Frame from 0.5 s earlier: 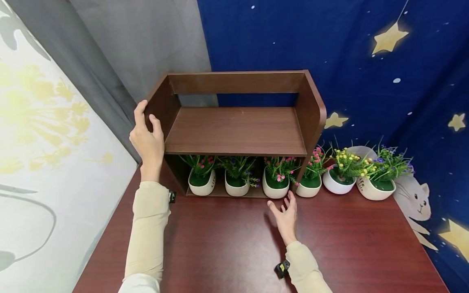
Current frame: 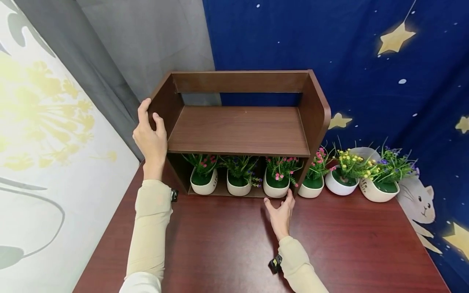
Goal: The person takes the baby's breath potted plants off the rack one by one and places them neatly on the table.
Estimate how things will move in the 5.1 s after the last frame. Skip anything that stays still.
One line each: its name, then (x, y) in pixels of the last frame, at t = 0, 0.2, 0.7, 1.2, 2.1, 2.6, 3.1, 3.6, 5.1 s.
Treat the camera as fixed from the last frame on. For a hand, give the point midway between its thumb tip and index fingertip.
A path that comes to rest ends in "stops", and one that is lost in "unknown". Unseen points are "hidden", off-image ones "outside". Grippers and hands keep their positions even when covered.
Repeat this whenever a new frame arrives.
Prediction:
pink-flowered plant in white pot: (277, 177) (277, 178) (274, 173) (274, 173) (276, 186) (285, 207) (329, 221) (357, 215) (412, 222)
right hand: (274, 194) (275, 191) (271, 183) (270, 182) (274, 197) (285, 222) (326, 237) (355, 231) (408, 238)

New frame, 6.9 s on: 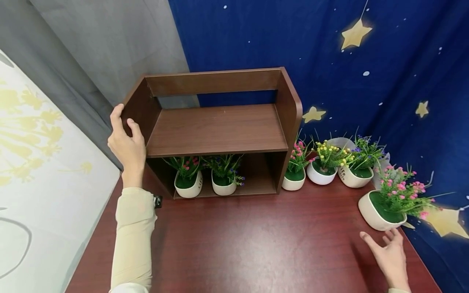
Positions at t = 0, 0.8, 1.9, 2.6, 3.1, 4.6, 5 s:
purple-flowered plant in white pot: (224, 176) (224, 176) (224, 176) (224, 176) (222, 173) (239, 190) (262, 205)
right hand: (378, 231) (325, 224) (250, 206) (225, 188) (218, 186) (236, 202) (258, 220)

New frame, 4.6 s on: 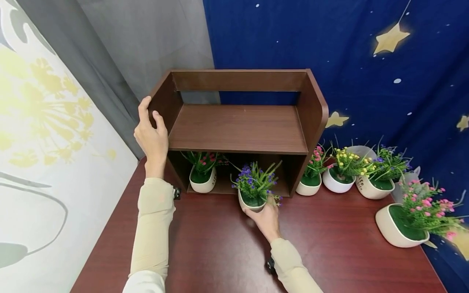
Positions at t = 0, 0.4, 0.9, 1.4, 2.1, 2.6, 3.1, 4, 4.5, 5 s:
purple-flowered plant in white pot: (254, 190) (276, 208) (305, 216) (329, 218) (346, 220) (358, 215) (360, 212) stops
right hand: (248, 202) (270, 221) (298, 230) (323, 229) (339, 234) (353, 229) (356, 224) (362, 236) (336, 252) (286, 240)

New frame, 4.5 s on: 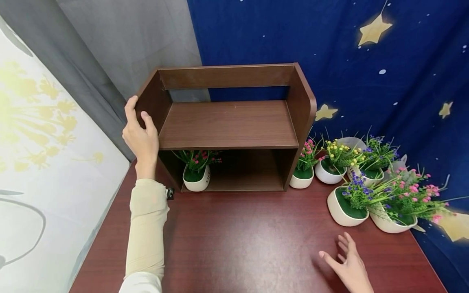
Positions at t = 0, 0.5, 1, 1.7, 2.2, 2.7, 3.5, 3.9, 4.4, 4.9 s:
pink-flowered plant in white pot: (196, 171) (196, 171) (196, 171) (196, 171) (196, 171) (196, 169) (200, 170) (216, 178) (247, 201) (287, 213)
right hand: (330, 242) (280, 233) (232, 219) (205, 192) (198, 182) (194, 176) (200, 179) (216, 188) (249, 212) (287, 226)

